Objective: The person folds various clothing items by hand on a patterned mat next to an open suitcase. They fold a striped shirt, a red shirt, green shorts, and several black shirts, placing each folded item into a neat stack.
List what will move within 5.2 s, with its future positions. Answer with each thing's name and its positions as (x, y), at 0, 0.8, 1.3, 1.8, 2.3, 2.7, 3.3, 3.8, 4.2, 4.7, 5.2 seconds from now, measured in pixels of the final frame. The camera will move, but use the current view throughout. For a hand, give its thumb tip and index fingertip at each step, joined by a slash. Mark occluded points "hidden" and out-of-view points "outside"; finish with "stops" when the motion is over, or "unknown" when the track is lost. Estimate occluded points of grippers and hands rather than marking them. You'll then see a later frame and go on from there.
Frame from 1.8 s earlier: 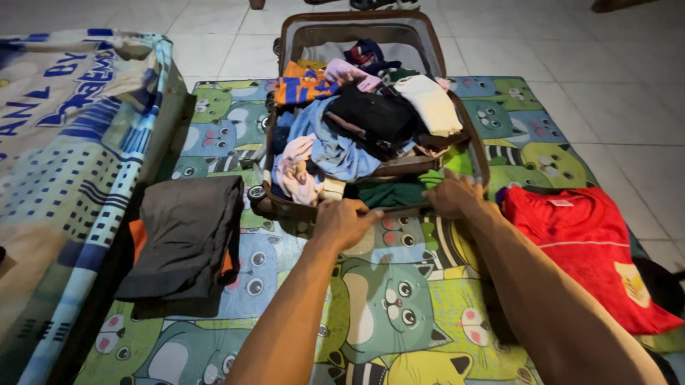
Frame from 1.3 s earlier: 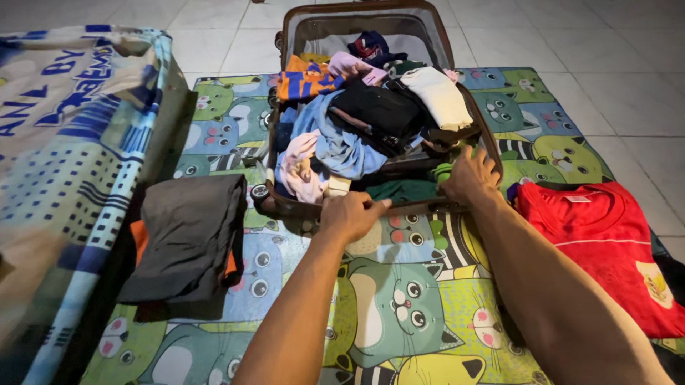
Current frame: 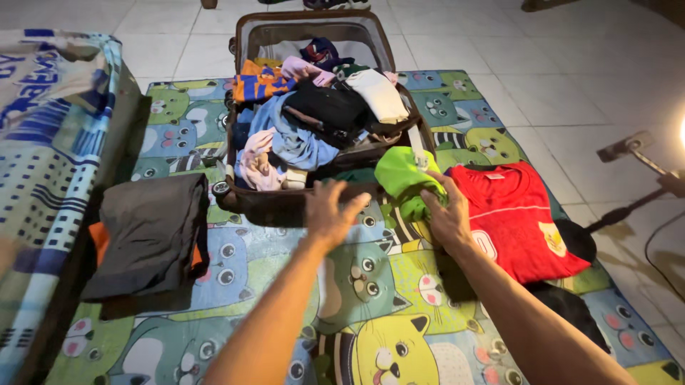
lime green shorts: (407, 178) (373, 211) (344, 308) (340, 308) (330, 312) (334, 306) (321, 322) (344, 314) (340, 321) (343, 310) (322, 310)
left hand: (366, 201)/(345, 187) (377, 228)/(362, 210) (343, 362)/(307, 299) (333, 357)/(326, 329) (289, 350)/(280, 341) (339, 375)/(335, 333) (278, 338)/(259, 318) (291, 326)/(278, 300) (266, 337)/(241, 315) (273, 338)/(260, 320) (194, 340)/(183, 337)
right hand: (424, 193)/(427, 175) (420, 220)/(416, 206) (352, 304)/(339, 304) (329, 336)/(342, 306) (363, 303)/(372, 293) (336, 336)/(350, 305) (382, 313)/(380, 294) (406, 300)/(407, 282) (415, 305)/(430, 280) (423, 291)/(448, 264) (327, 334)/(335, 308)

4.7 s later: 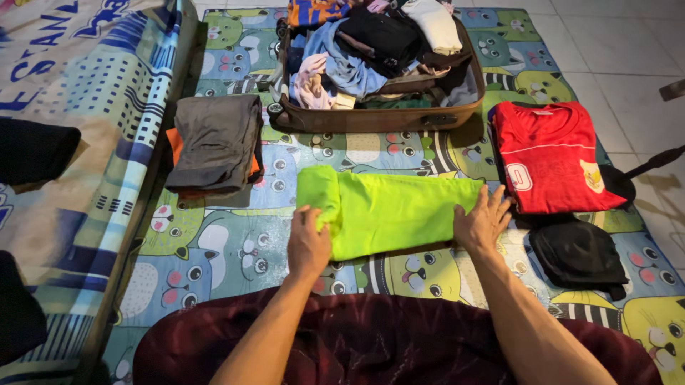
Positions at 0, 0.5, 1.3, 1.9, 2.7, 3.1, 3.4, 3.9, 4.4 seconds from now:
lime green shorts: (387, 212) (370, 211) (367, 208) (360, 207) (390, 218) (395, 221) (400, 220) (407, 216) (360, 216)
left hand: (328, 228)/(317, 214) (262, 225)/(251, 225) (290, 230)/(253, 197) (286, 242)/(279, 216) (319, 253)/(309, 225) (324, 231)/(316, 241) (336, 237)/(321, 243) (342, 223)/(350, 227) (311, 201)/(302, 200)
right hand: (456, 208)/(484, 184) (371, 231)/(378, 213) (285, 197)/(288, 201) (369, 201)/(375, 198) (453, 219)/(452, 220) (453, 229)/(453, 229) (465, 224)/(475, 223) (371, 271)/(384, 218) (386, 186)/(366, 189)

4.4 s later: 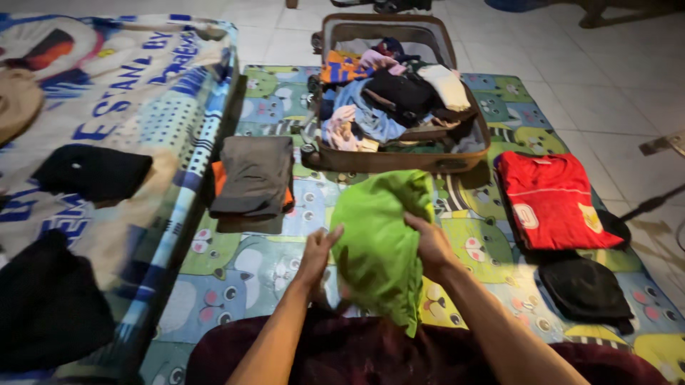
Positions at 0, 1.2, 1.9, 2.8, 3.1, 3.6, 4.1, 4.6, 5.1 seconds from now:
lime green shorts: (382, 244) (330, 235) (315, 235) (280, 197) (249, 133) (250, 154) stops
left hand: (338, 228)/(327, 228) (296, 212)/(327, 205) (291, 215)/(305, 211) (245, 175)/(261, 166) (213, 144)/(192, 130) (247, 219)/(244, 178) (241, 191)/(232, 163) (347, 174)/(340, 139) (373, 147)/(366, 121)
right hand: (407, 217)/(388, 220) (359, 168)/(347, 174) (324, 214)/(319, 218) (293, 183)/(283, 188) (254, 147)/(252, 150) (258, 215)/(260, 177) (268, 185)/(268, 169) (378, 139)/(381, 129) (402, 122)/(411, 84)

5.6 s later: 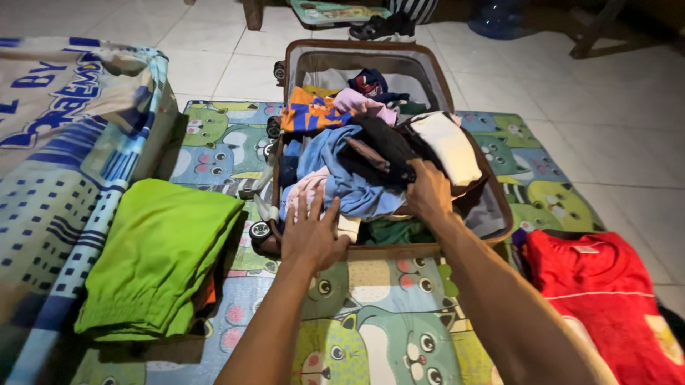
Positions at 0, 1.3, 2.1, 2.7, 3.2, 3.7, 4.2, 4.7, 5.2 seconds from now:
black shirt with yellow and white logo: (387, 144) outside outside outside outside outside outside outside outside
black Labubu print shirt: (367, 157) outside outside hidden hidden hidden hidden hidden hidden
left hand: (347, 237)/(336, 197) outside outside outside outside outside outside outside outside
right hand: (413, 184)/(409, 162) outside outside outside outside outside outside outside outside

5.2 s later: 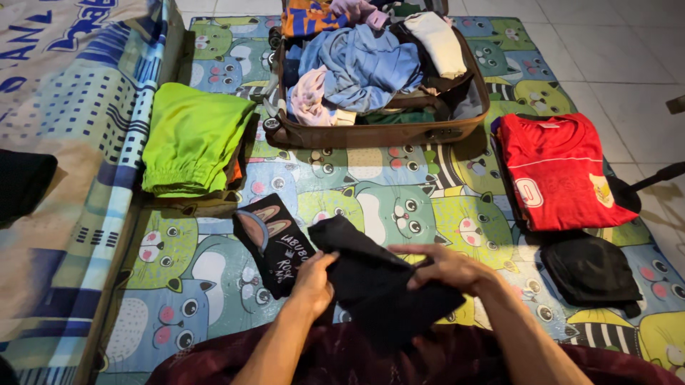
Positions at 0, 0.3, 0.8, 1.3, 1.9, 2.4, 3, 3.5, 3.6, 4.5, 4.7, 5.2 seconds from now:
black shirt with yellow and white logo: (383, 282) (369, 254) (363, 248) (381, 239) (390, 236) (389, 236) (386, 236) (386, 235) (385, 235) (355, 231) (348, 230) (347, 230)
left hand: (334, 250)/(331, 244) (327, 253)/(323, 254) (323, 257)/(303, 247) (323, 255)/(294, 244) (332, 256)/(330, 232) (318, 247)/(319, 239) (324, 247)/(323, 240) (329, 253)/(335, 228) (331, 254)/(338, 236) (291, 219)/(315, 217) (315, 228)/(312, 217) (344, 243)/(325, 209)
right hand: (416, 284)/(392, 248) (444, 223)/(453, 211) (372, 269)/(389, 262) (459, 227)/(458, 222) (437, 240)/(461, 221) (461, 228)/(465, 221) (463, 224)/(470, 220) (446, 227)/(460, 221) (449, 228)/(458, 221) (315, 226)/(323, 210) (326, 234)/(331, 224) (344, 220)/(357, 193)

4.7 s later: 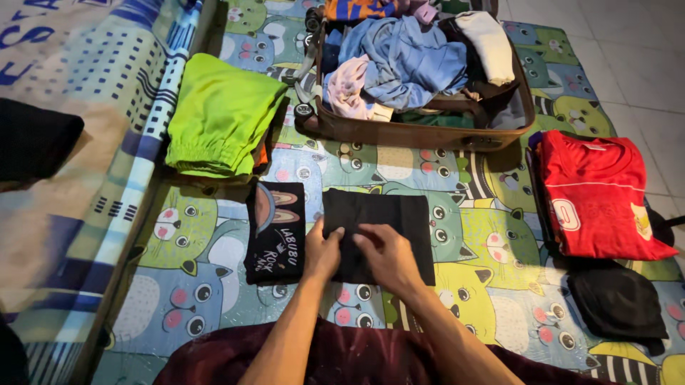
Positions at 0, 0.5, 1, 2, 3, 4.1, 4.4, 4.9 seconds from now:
black shirt with yellow and white logo: (378, 235) (379, 235) (384, 237) (557, 256) (659, 209) (649, 196) (646, 202) (646, 202)
left hand: (342, 229)/(339, 216) (373, 249)/(358, 211) (373, 259)/(356, 215) (468, 224)/(477, 229) (577, 228)/(562, 210) (549, 215)/(542, 193) (514, 214)/(510, 199) (357, 222)/(327, 189)
right hand: (357, 238)/(362, 227) (376, 225)/(392, 197) (414, 237)/(445, 215) (593, 247)/(568, 238) (683, 252)/(680, 236) (573, 204)/(591, 172) (568, 207)/(585, 175) (513, 218)/(520, 189)

